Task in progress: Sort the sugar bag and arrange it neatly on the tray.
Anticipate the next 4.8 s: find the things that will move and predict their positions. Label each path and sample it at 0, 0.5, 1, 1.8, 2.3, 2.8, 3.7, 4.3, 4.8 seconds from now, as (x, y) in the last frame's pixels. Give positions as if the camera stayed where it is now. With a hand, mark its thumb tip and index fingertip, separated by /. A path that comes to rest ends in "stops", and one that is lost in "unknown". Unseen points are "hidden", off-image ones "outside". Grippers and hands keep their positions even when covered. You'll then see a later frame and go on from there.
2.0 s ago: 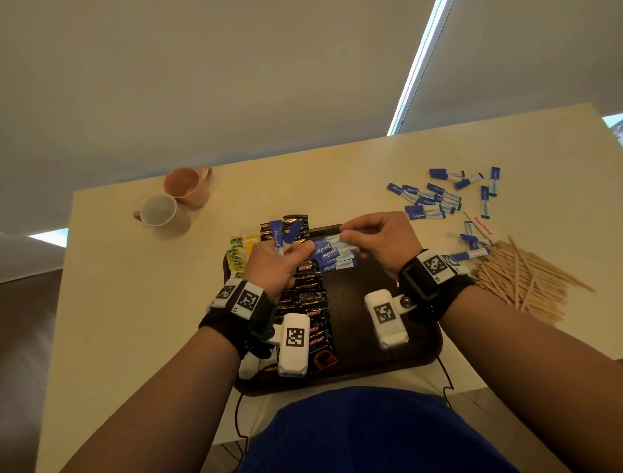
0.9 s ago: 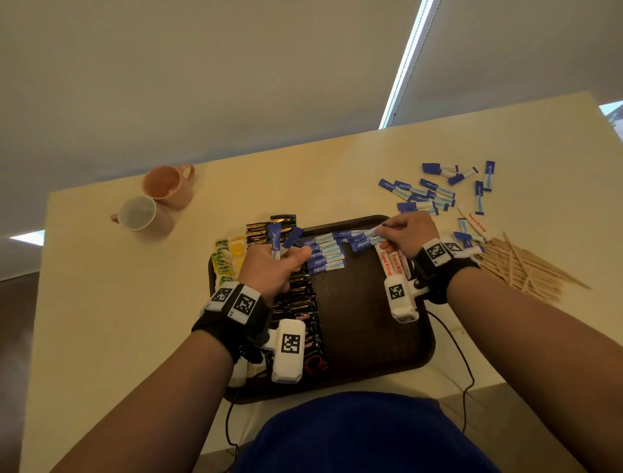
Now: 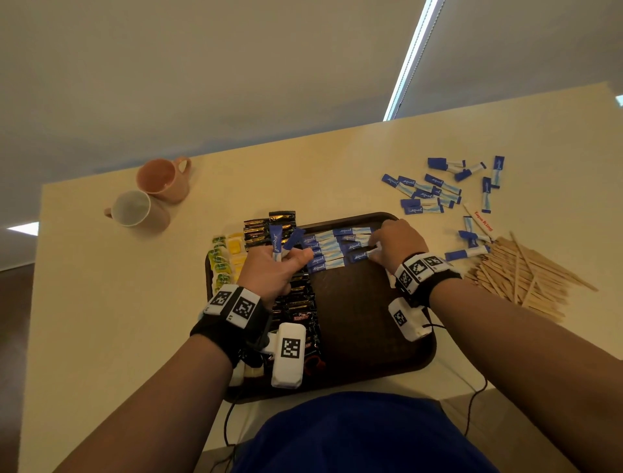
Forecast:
blue and white sugar sachet: (363, 255) (352, 253) (350, 252) (354, 254) (354, 254) (354, 254) hidden hidden hidden
blue and white sugar sachet: (276, 242) (273, 245) (272, 242) (272, 244) (274, 243) (271, 243) (287, 249) (285, 254) (281, 248)
left hand: (307, 249)/(301, 262) (304, 253)/(300, 262) (304, 252)/(302, 260) (303, 251)/(301, 261) (306, 252)/(301, 261) (301, 251)/(299, 259) (310, 255)/(309, 266) (291, 254)/(303, 262) (288, 245)/(295, 261)
right hand: (369, 250)/(371, 240) (360, 249)/(358, 244) (362, 248)/(362, 244) (360, 241)/(359, 234) (365, 254)/(368, 250) (362, 230)/(363, 228) (300, 238)/(298, 238) (302, 239)/(303, 236) (302, 252)/(290, 243)

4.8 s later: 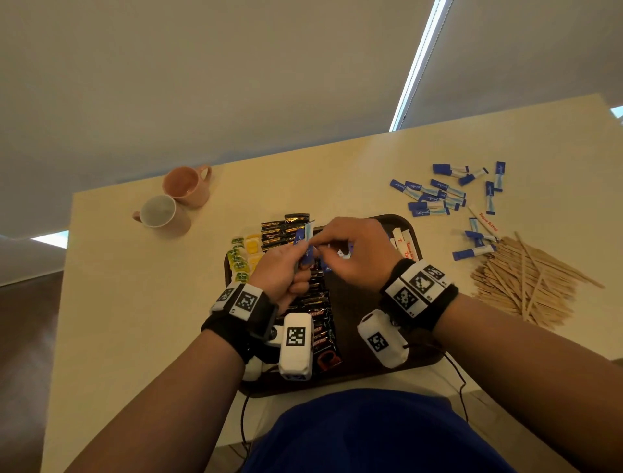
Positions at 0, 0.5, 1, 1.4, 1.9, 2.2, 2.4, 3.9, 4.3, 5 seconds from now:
blue and white sugar sachet: (300, 242) (294, 253) (294, 241) (308, 251) (329, 239) (361, 242) (351, 246) hidden hidden hidden
blue and white sugar sachet: (310, 244) (319, 225) (317, 220) (311, 242) (328, 233) (359, 233) (349, 241) hidden hidden hidden
bunch of blue sugar sachets: (435, 198) (435, 198) (435, 198) (435, 198) (435, 198) (435, 198) (435, 198) (427, 197) (428, 194) (304, 243)
left hand: (307, 240)/(313, 254) (300, 232)/(320, 239) (299, 235)/(310, 225) (322, 254)/(320, 244) (326, 237)/(323, 228) (314, 239)/(317, 233) (311, 244)/(315, 239) (363, 239)/(368, 233) (372, 239)/(372, 234) (308, 236)/(328, 235)
right hand: (321, 244)/(309, 236) (336, 225)/(333, 219) (329, 225)/(330, 222) (326, 241)/(327, 239) (345, 234)/(345, 230) (370, 236)/(372, 232) (355, 240)/(357, 238) (433, 197)/(433, 200) (424, 202)/(428, 204) (309, 260)/(315, 241)

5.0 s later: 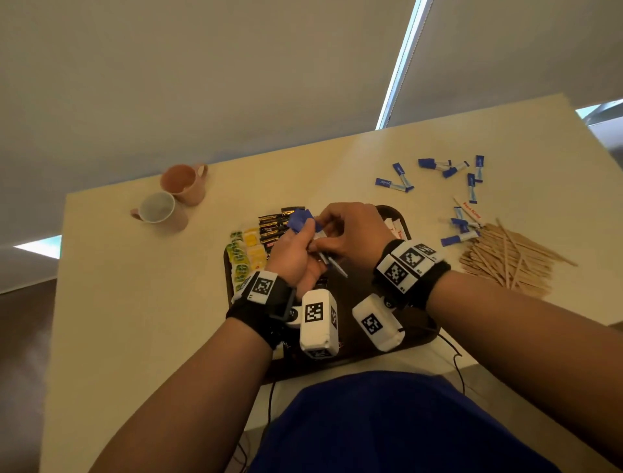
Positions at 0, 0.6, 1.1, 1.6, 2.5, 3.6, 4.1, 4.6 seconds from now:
bunch of blue sugar sachets: (306, 226) (300, 223) (292, 223) (304, 233) (313, 221) (313, 229) (317, 223) (301, 235)
left hand: (308, 221)/(326, 221) (299, 209)/(309, 203) (281, 212)/(290, 208) (291, 228)/(303, 221) (301, 216)/(317, 206) (297, 223)/(312, 216) (309, 215)/(324, 206) (289, 220)/(306, 215)
right hand: (310, 242)/(315, 225) (327, 224)/(341, 239) (367, 240)/(367, 242) (346, 252)/(348, 253) (319, 227)/(316, 225) (363, 244)/(364, 244) (325, 233)/(325, 231) (365, 230)/(367, 231)

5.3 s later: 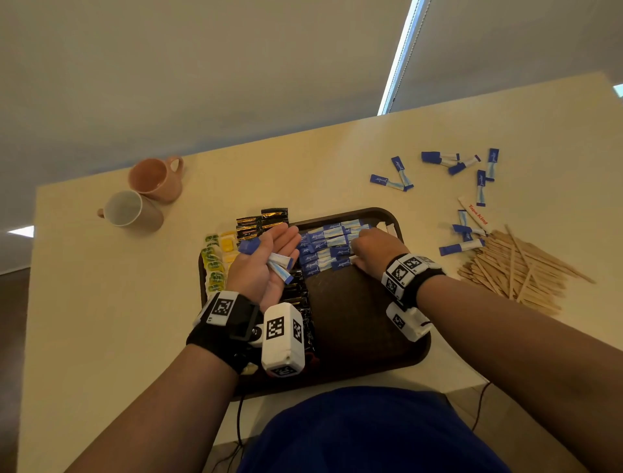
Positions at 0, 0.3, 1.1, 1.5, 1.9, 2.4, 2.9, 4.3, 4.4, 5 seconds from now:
bunch of blue sugar sachets: (270, 257) (270, 259) (282, 253) (266, 252) (264, 253) (263, 255) (268, 257) (354, 268) (353, 266) hidden
left hand: (266, 233)/(288, 227) (267, 236)/(288, 229) (291, 258)/(299, 226) (269, 254)/(284, 243) (268, 254)/(283, 244) (266, 257)/(281, 246) (272, 259)/(282, 249) (293, 251)/(304, 247) (293, 250)/(304, 246) (315, 247)/(325, 243)
right hand: (350, 256)/(356, 250) (354, 253)/(359, 251) (297, 248)/(296, 241) (346, 274)/(343, 275) (341, 282)/(339, 277) (339, 278)/(336, 277) (329, 267)/(332, 267) (365, 263)/(364, 261) (365, 260)/(365, 258) (419, 244)/(425, 218)

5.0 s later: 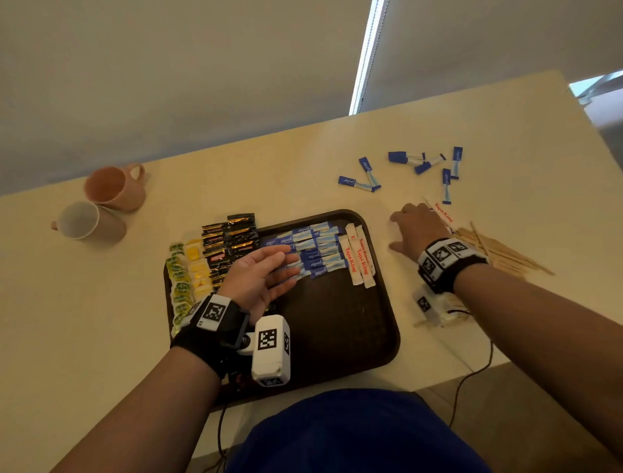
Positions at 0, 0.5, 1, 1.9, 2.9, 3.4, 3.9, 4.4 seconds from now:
small bunch of blue sugar sachets: (423, 228) (421, 221) (406, 217) (276, 293) (240, 269) (234, 266) (239, 261) (272, 259)
left hand: (279, 253)/(290, 248) (317, 241)/(325, 235) (330, 238)/(336, 233) (291, 279)/(303, 284) (266, 264)/(265, 274) (256, 266)/(255, 276) (247, 264)/(260, 273) (275, 262)/(285, 270)
right hand: (387, 244)/(392, 218) (424, 224)/(428, 226) (409, 223)/(403, 218) (293, 276)/(279, 262) (298, 273)/(295, 267) (299, 282)/(298, 280) (297, 264)/(302, 266) (288, 257)/(288, 260)

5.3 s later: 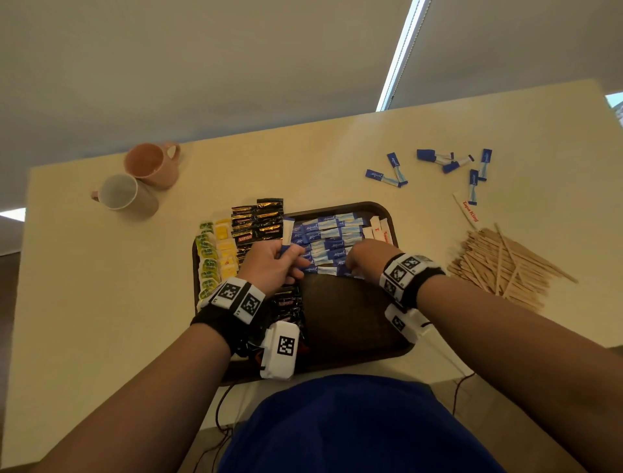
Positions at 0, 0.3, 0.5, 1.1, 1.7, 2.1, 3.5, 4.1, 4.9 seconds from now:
small bunch of blue sugar sachets: (287, 235) (286, 237) (287, 239) (301, 242) (300, 256) (310, 247) hidden hidden hidden
pair of blue sugar sachets: (389, 173) (389, 173) (389, 173) (389, 173) (389, 173) (389, 173) (391, 171) (386, 181) (316, 232)
left hand: (297, 245)/(304, 250) (294, 245)/(302, 250) (296, 244)/(301, 246) (305, 260)/(301, 252) (302, 262)/(301, 248) (285, 252)/(290, 248) (320, 239)/(329, 237) (317, 235)/(327, 234) (311, 242)/(313, 240)
right hand: (350, 270)/(347, 267) (347, 264)/(344, 257) (345, 272)/(346, 261) (321, 228)/(332, 244) (311, 255)/(310, 253) (320, 243)/(318, 240) (398, 180)/(410, 180) (395, 181)/(400, 183) (325, 235)/(329, 237)

